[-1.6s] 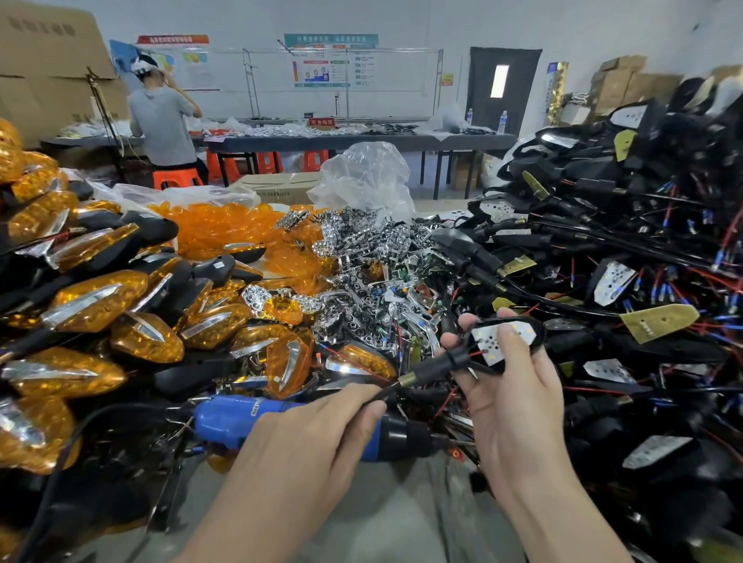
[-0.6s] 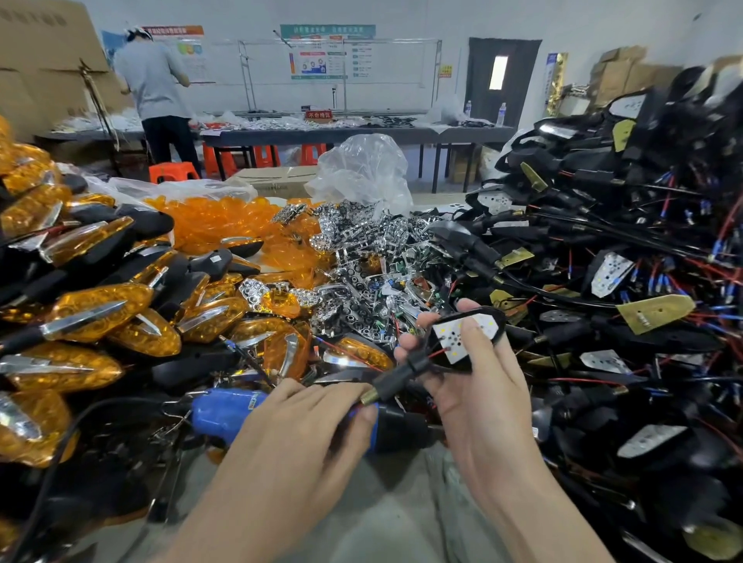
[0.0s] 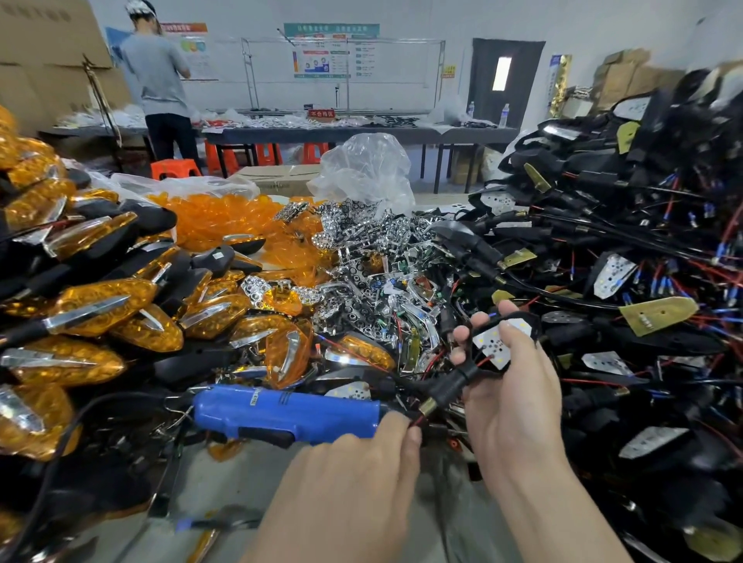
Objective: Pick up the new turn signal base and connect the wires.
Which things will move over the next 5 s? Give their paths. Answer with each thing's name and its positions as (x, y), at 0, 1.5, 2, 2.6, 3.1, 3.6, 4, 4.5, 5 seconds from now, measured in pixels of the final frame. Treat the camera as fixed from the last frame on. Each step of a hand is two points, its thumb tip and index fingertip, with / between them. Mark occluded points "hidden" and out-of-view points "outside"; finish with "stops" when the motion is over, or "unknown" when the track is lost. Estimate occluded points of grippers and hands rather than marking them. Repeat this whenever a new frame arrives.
black turn signal base with white LED board and cable: (493, 347) (470, 358) (472, 356) (487, 362) (479, 369) (468, 364) (461, 359) (455, 353) (462, 353)
chrome multi-hole LED reflector: hidden hidden hidden hidden hidden hidden hidden (307, 278) (358, 344)
left hand: (425, 416)/(415, 419) (366, 311)/(377, 306) (363, 311)/(381, 301) (377, 476)/(359, 428) (372, 439)/(371, 437) (349, 313)/(349, 303) (300, 314)/(284, 298) (290, 271)/(292, 270) (386, 364)/(385, 397)
right hand: (492, 319)/(493, 299) (472, 334)/(472, 315) (472, 333)/(475, 319) (482, 333)/(471, 305) (477, 345)/(468, 320) (466, 339)/(465, 321) (464, 331)/(454, 312) (460, 322)/(445, 308) (470, 320)/(456, 307)

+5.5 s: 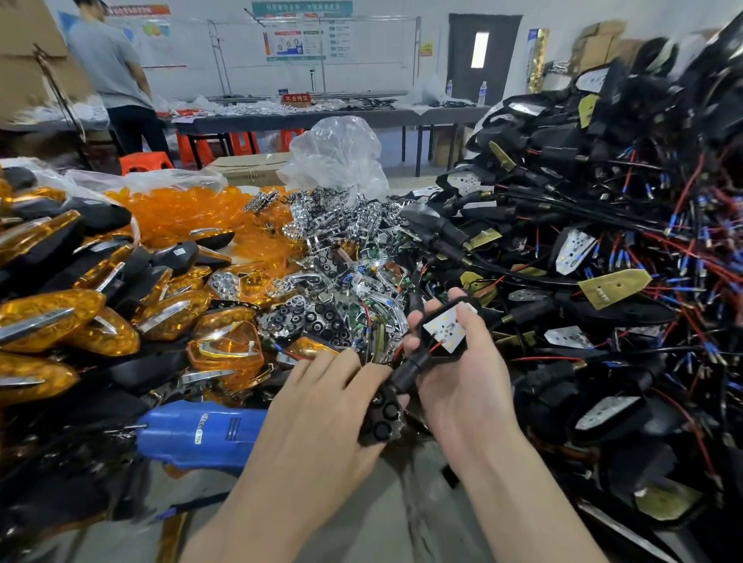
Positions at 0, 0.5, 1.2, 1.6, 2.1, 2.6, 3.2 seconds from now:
black turn signal base with white LED board and cable: (442, 332) (430, 323) (420, 328) (418, 330) (417, 330) (413, 334) (415, 335)
chrome multi-hole LED reflector: (384, 413) (373, 399) (324, 358) (341, 347) (332, 313) (322, 318) (334, 329)
left hand: (397, 405)/(384, 385) (372, 420)/(363, 394) (327, 328)/(350, 313) (329, 337)/(325, 311) (330, 336)/(337, 312) (331, 336)/(345, 317) (329, 325)/(349, 313)
right hand: (450, 303)/(441, 294) (432, 306)/(392, 329) (415, 306)/(390, 321) (426, 295)/(392, 315) stops

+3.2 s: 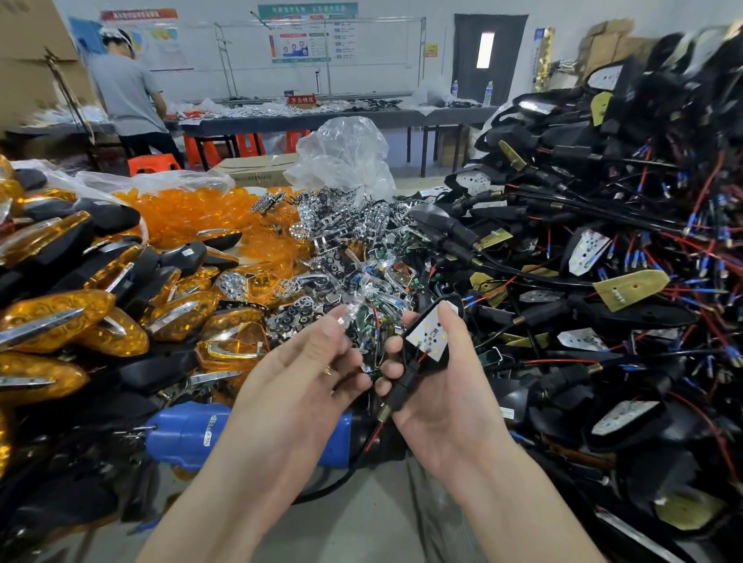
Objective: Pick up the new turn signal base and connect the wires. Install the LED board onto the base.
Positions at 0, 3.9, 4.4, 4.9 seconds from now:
black turn signal base with white LED board and cable: (426, 338) hidden hidden (449, 334)
chrome multi-hole LED reflector: (345, 331) (403, 321) (403, 322) (471, 306)
left hand: (340, 327)/(359, 315) (398, 351)/(392, 321) (398, 348)/(388, 322) (406, 361)/(399, 323)

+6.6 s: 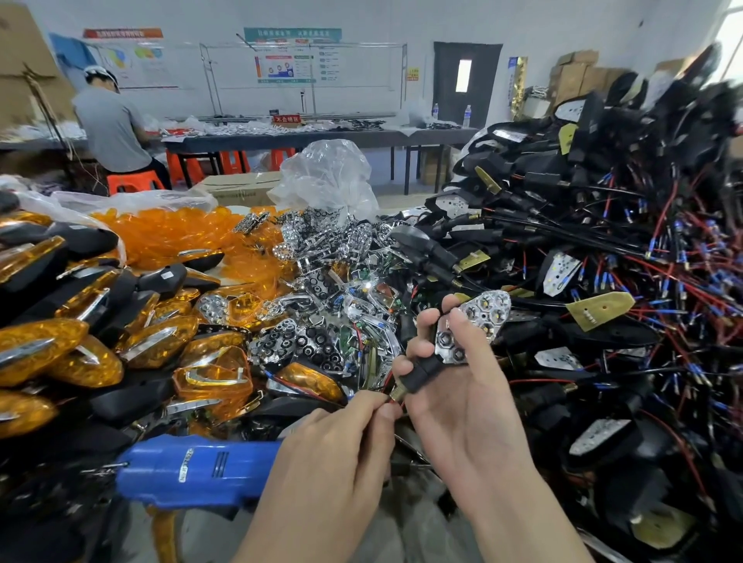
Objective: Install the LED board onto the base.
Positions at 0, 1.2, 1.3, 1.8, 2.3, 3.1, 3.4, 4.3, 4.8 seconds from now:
black turn signal base with white LED board and cable: (441, 355) (441, 356) (441, 356) (439, 357) (434, 358) (370, 375) (377, 391) (375, 396) (378, 389)
chrome multi-hole LED reflector: (475, 325) (476, 323) (476, 323) (472, 318) (468, 317) (381, 344) (383, 375) (379, 379) (382, 372)
left hand: (392, 418)/(401, 419) (398, 421)/(404, 428) (398, 420)/(404, 429) (395, 429)/(406, 428) (392, 429)/(402, 429) (387, 401)/(386, 353) (388, 399)/(391, 366) (397, 395)/(388, 342) (386, 382)/(382, 336)
right hand: (451, 312)/(441, 298) (450, 309)/(439, 295) (446, 307)/(437, 294) (433, 316)/(428, 291) (429, 318)/(420, 293) (345, 360)/(320, 340) (393, 319)/(365, 317) (399, 330)/(369, 354) (403, 333)/(377, 337)

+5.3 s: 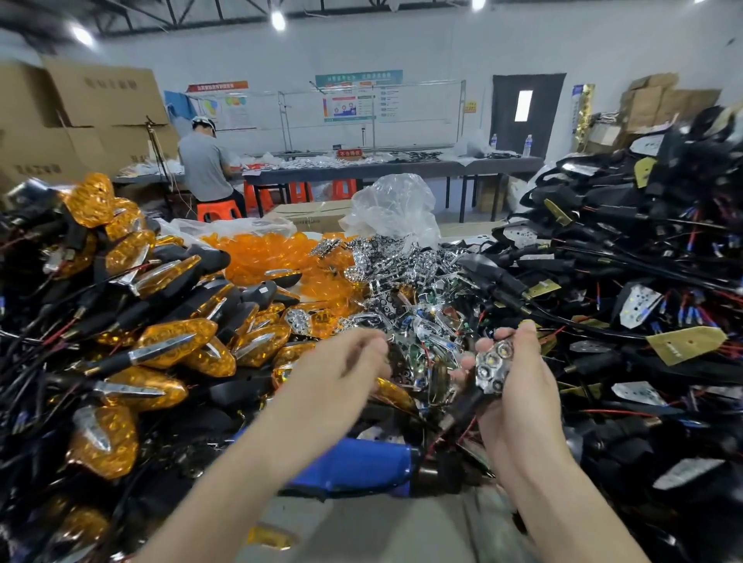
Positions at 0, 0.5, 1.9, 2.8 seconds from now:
black turn signal base with white LED board and cable: (475, 392) (477, 378) (444, 398) (445, 392)
chrome multi-hole LED reflector: (493, 366) (492, 360) (459, 370) (460, 366)
left hand: (385, 346)/(396, 336) (395, 313)/(397, 315) (317, 387)/(320, 364) (329, 328)/(318, 294)
right hand: (524, 319)/(495, 335) (514, 323)/(492, 335) (463, 324)/(449, 341) (475, 330)/(455, 337)

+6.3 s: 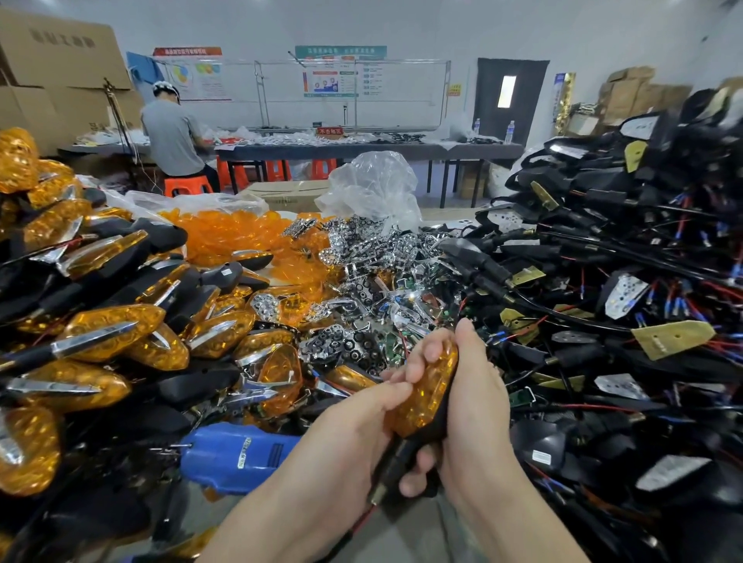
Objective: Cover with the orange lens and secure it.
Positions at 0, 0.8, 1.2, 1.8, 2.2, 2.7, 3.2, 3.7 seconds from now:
black turn signal base with white LED board and cable: (416, 432) (443, 416) (497, 486) (544, 481) (484, 464) (471, 457) (478, 461) (476, 461)
orange lens: (425, 387) (446, 378) (492, 431) (548, 426) (481, 414) (469, 410) stops
right hand: (456, 315)/(431, 364) (444, 322)/(436, 360) (472, 356)/(478, 378) (542, 357)/(538, 380) (469, 349)/(464, 368) (458, 346)/(450, 364) (463, 348)/(453, 366) (464, 350)/(451, 366)

